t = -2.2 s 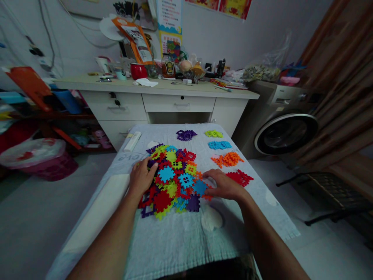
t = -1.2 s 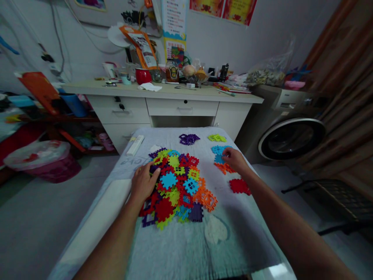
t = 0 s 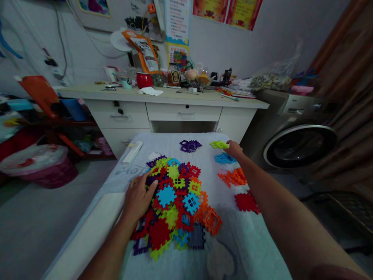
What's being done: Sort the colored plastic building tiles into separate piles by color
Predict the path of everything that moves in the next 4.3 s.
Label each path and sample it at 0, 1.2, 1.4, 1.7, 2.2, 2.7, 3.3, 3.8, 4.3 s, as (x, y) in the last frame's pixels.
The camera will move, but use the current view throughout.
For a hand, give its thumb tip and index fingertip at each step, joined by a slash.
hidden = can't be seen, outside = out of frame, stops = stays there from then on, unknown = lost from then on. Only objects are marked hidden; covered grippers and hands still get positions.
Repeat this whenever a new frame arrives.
red openwork tile: (195, 171) (195, 171) (195, 171) (195, 171) (195, 171) (207, 166) (257, 201) (258, 205) (260, 208)
right hand: (225, 149)/(227, 144) (221, 147)/(220, 143) (219, 150)/(217, 149) (217, 150)/(214, 147) (198, 174)/(196, 168) (211, 166)/(208, 162) (263, 200)/(257, 197) (261, 199)/(255, 193) (205, 198)/(196, 185)

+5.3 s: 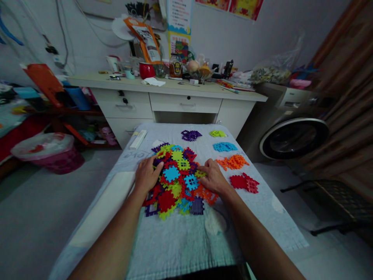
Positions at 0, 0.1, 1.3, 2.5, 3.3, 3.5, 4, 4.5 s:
lime green openwork tile: (200, 173) (200, 173) (216, 133) hidden hidden hidden hidden hidden
red toothed tile: hidden hidden (189, 153) (189, 153) (194, 155) (196, 155) (226, 158) (249, 180)
right hand: (201, 177)/(196, 168) (201, 177)/(196, 169) (217, 137)/(218, 136) (194, 153)/(193, 150) (194, 163)/(194, 157) (198, 161)/(195, 155) (228, 164)/(221, 159) (248, 184)/(242, 177)

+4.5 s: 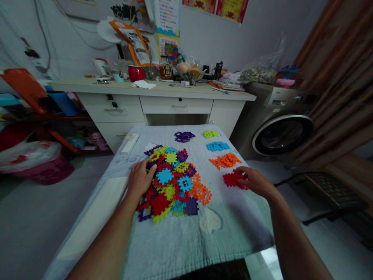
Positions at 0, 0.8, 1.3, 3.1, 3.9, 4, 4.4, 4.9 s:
purple openwork tile: (182, 156) (182, 156) (182, 156) (182, 156) (182, 155) (182, 156) (183, 151) (185, 137)
right hand: (240, 181)/(235, 175) (233, 184)/(235, 176) (196, 174)/(194, 166) unknown

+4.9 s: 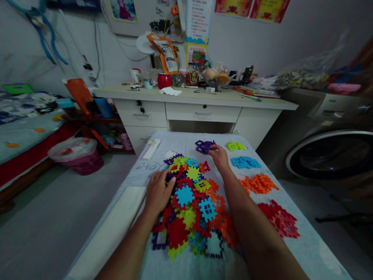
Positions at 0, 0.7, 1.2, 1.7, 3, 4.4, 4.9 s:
light blue openwork tile: (192, 163) (192, 163) (193, 162) (211, 151) (236, 160) hidden hidden
solid lime green tile: (193, 173) (193, 173) (193, 173) (193, 173) (193, 173) (233, 144) (235, 145)
right hand: (209, 151)/(209, 149) (207, 159)/(200, 152) (195, 165)/(192, 156) (215, 151)/(215, 149) (236, 160)/(230, 160) (235, 142)/(238, 141) unknown

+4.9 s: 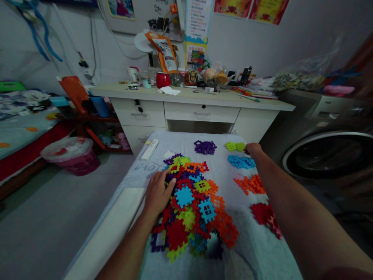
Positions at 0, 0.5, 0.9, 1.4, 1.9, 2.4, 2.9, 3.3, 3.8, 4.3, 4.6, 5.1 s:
lime green window tile: (202, 187) (202, 187) (202, 187) (202, 187) (202, 187) (202, 187) (202, 185) (209, 173) (236, 146) (234, 147) (235, 146) hidden

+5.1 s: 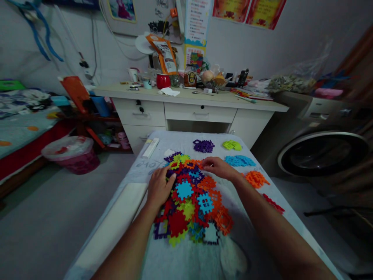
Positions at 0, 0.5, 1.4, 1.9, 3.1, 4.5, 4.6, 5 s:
solid light blue tile: (184, 190) (185, 191) (242, 157) hidden (247, 162) (248, 162) (246, 161) (241, 161)
right hand: (205, 169)/(203, 167) (185, 199)/(183, 184) (244, 156)/(245, 155) unknown

